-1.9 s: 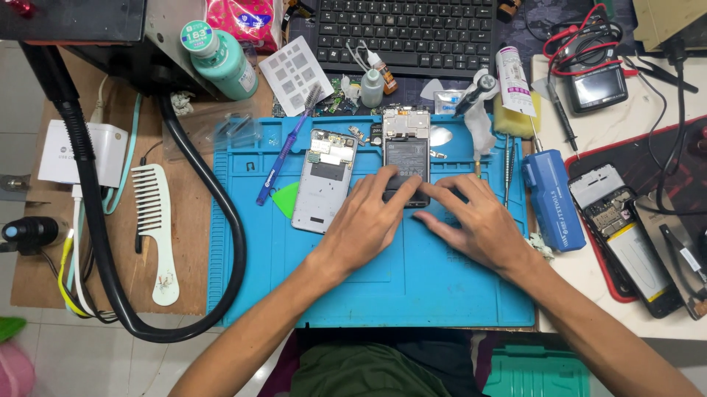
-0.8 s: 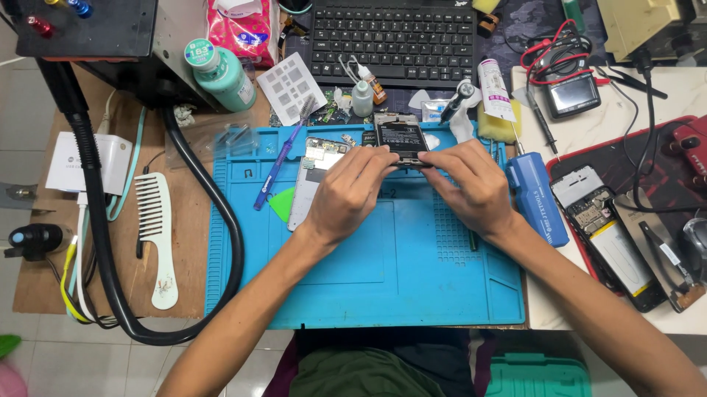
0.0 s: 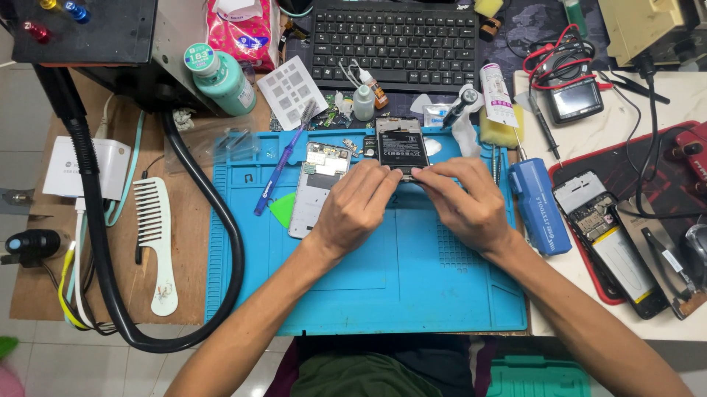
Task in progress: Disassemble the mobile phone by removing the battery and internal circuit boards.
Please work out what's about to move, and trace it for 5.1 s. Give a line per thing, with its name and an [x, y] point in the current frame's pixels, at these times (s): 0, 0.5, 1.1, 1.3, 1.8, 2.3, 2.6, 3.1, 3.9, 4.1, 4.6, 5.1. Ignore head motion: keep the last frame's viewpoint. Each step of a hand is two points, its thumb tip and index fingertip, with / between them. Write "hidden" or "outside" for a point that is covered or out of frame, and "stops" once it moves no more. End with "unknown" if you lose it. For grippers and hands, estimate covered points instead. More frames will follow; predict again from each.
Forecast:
opened phone with black battery: [402, 147] [399, 160] stops
black precision screwdriver with silver cap: [458, 108] [458, 108] [458, 108] [458, 108] [458, 111] [459, 123] [359, 218] [335, 239] [432, 155] [434, 154] [427, 164] [424, 172]
left hand: [393, 170]/[400, 173] [394, 191]/[392, 200] [398, 207]/[394, 206] [402, 205]/[395, 208] [378, 178]/[369, 187] [310, 137]/[315, 136] [306, 137]/[310, 136] [309, 140]/[312, 140] [357, 178]/[361, 158] [368, 184]/[373, 161] [372, 181]/[374, 177] [372, 179]/[375, 177]
right hand: [425, 176]/[419, 171] [419, 201]/[413, 200] [413, 196]/[409, 183] [451, 148]/[462, 118] [447, 127]/[454, 117] [438, 129]/[445, 122] [343, 224]/[338, 209] [345, 235]/[324, 232] [415, 169]/[414, 147] [420, 167]/[419, 145] [411, 175]/[412, 153] [408, 182]/[408, 162]

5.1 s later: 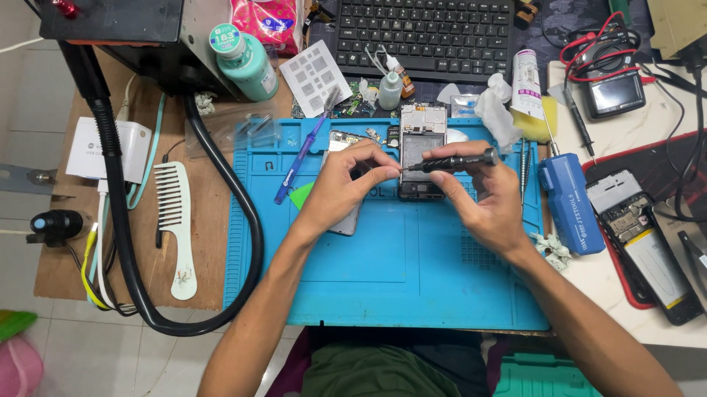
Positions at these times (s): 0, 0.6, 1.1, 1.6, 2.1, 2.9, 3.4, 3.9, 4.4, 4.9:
black precision screwdriver with silver cap: [453, 163] [486, 164] [457, 177] [443, 191] [445, 189] [450, 189] [450, 187] [449, 186] [444, 193] [432, 187]
left hand: [398, 168]/[401, 167] [406, 180]/[422, 170] [399, 190]/[417, 198] stops
right hand: [435, 173]/[437, 152] [467, 177]/[470, 143] [448, 190]/[481, 166] [438, 194]/[463, 180] [445, 192]/[463, 185] [447, 193]/[467, 188] [453, 189]/[467, 185] [448, 189]/[461, 182] [440, 194]/[457, 187] [428, 193]/[448, 176]

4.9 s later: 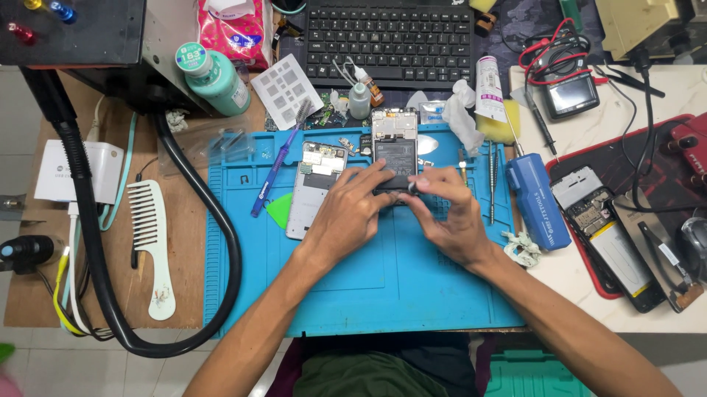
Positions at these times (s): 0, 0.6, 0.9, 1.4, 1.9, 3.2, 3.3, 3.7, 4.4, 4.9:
black precision screwdriver with silver cap: [407, 191] [406, 189] [404, 189] [432, 179] [346, 178] [352, 177] [354, 177] [387, 159] [445, 160] [441, 169]
left hand: [375, 199]/[396, 201] [377, 197]/[396, 202] [377, 197]/[395, 203] [312, 154]/[346, 141] [285, 134]/[297, 121] [306, 175]/[299, 183] [303, 172]/[298, 178] [315, 164]/[318, 165] [382, 172]/[370, 167] [382, 172]/[372, 167]
right hand: [404, 197]/[421, 180] [403, 198]/[415, 181] [404, 195]/[418, 178] [419, 184]/[426, 166] [339, 188]/[338, 172] [345, 185]/[344, 167] [346, 186]/[346, 169] [370, 169]/[376, 151] [433, 167]/[443, 151] [430, 176]/[441, 158]

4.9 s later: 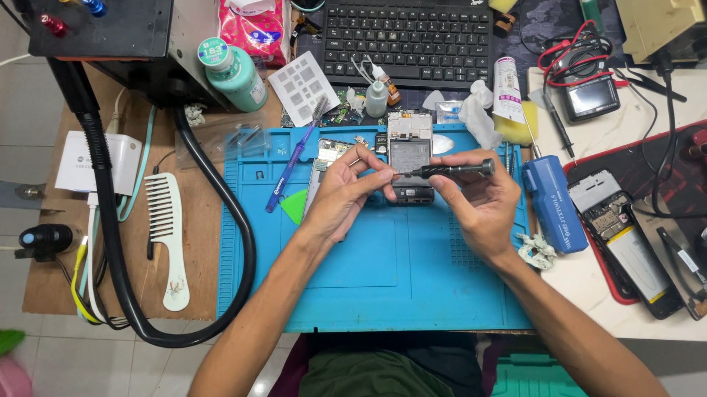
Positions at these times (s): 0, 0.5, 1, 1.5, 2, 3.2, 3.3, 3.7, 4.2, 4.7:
black precision screwdriver with silver cap: [447, 171] [462, 161] [469, 180] [458, 185] [454, 192] [474, 179] [476, 178] [476, 180] [467, 187] [457, 191]
left hand: [389, 173]/[378, 168] [396, 169]/[391, 147] [412, 202]/[428, 194] [410, 199]/[429, 196] [409, 200]/[428, 197] [432, 204]/[431, 202] [431, 203]/[429, 202] [428, 198]/[426, 199] [433, 213]/[431, 191] [426, 210]/[428, 196]
right hand: [436, 178]/[447, 160] [447, 167]/[456, 150] [461, 190]/[497, 169] [452, 194]/[477, 175] [446, 197]/[475, 182] [490, 173]/[518, 156] [485, 177]/[519, 157] [468, 184]/[524, 161] [463, 193]/[498, 175] [454, 198]/[475, 182]

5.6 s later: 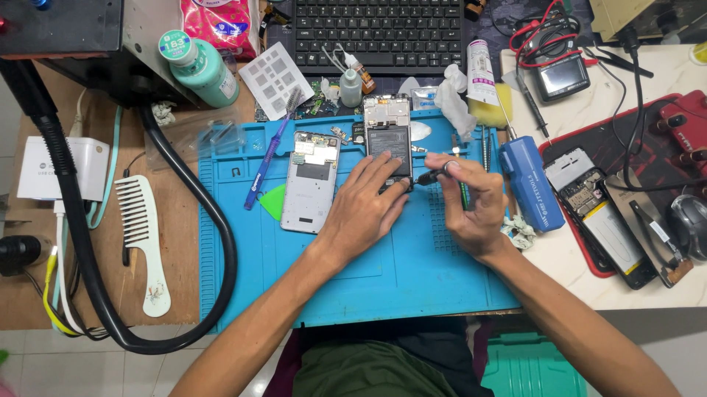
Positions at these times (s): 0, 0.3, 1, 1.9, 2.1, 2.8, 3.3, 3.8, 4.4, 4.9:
black precision screwdriver with silver cap: [432, 175] [431, 176] [430, 176] [428, 170] [427, 175] [427, 172] [387, 160] [348, 164] [353, 162] [387, 157]
left hand: [405, 196]/[407, 183] [405, 195]/[407, 183] [404, 194]/[407, 183] [404, 194]/[407, 183] [403, 195]/[405, 184] [399, 196]/[401, 186] [326, 155]/[327, 154] [313, 186]/[315, 188] [321, 193]/[316, 194] [327, 175]/[322, 182]
right hand: [436, 177]/[447, 170] [436, 176]/[450, 170] [434, 175]/[446, 172] [419, 182]/[440, 161] [416, 185]/[441, 164] [420, 182]/[444, 154] [377, 173]/[383, 151] [341, 177]/[341, 156] [344, 177]/[345, 157] [378, 168]/[385, 147]

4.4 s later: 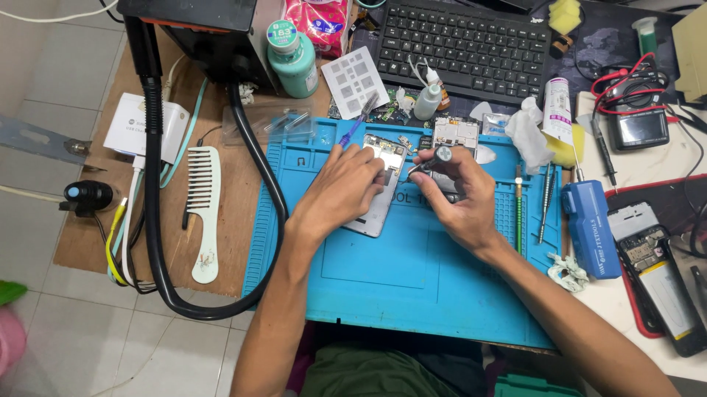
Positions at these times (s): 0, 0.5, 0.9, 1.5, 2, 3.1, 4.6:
black precision screwdriver with silver cap: [428, 162] [463, 163] [508, 143] [540, 148] [534, 149] [531, 150] [523, 147]
left hand: [380, 187]/[376, 187] [396, 170]/[391, 176] [438, 157]/[433, 151] [471, 136]/[467, 128] [467, 143]/[467, 136] [464, 145]/[461, 139] [459, 133]/[454, 126]
right hand: [415, 175]/[421, 155] [451, 172]/[463, 153] [497, 147]/[514, 127] [534, 145]/[560, 136] [522, 145]/[548, 142] [520, 149]/[542, 143] [511, 144]/[535, 139]

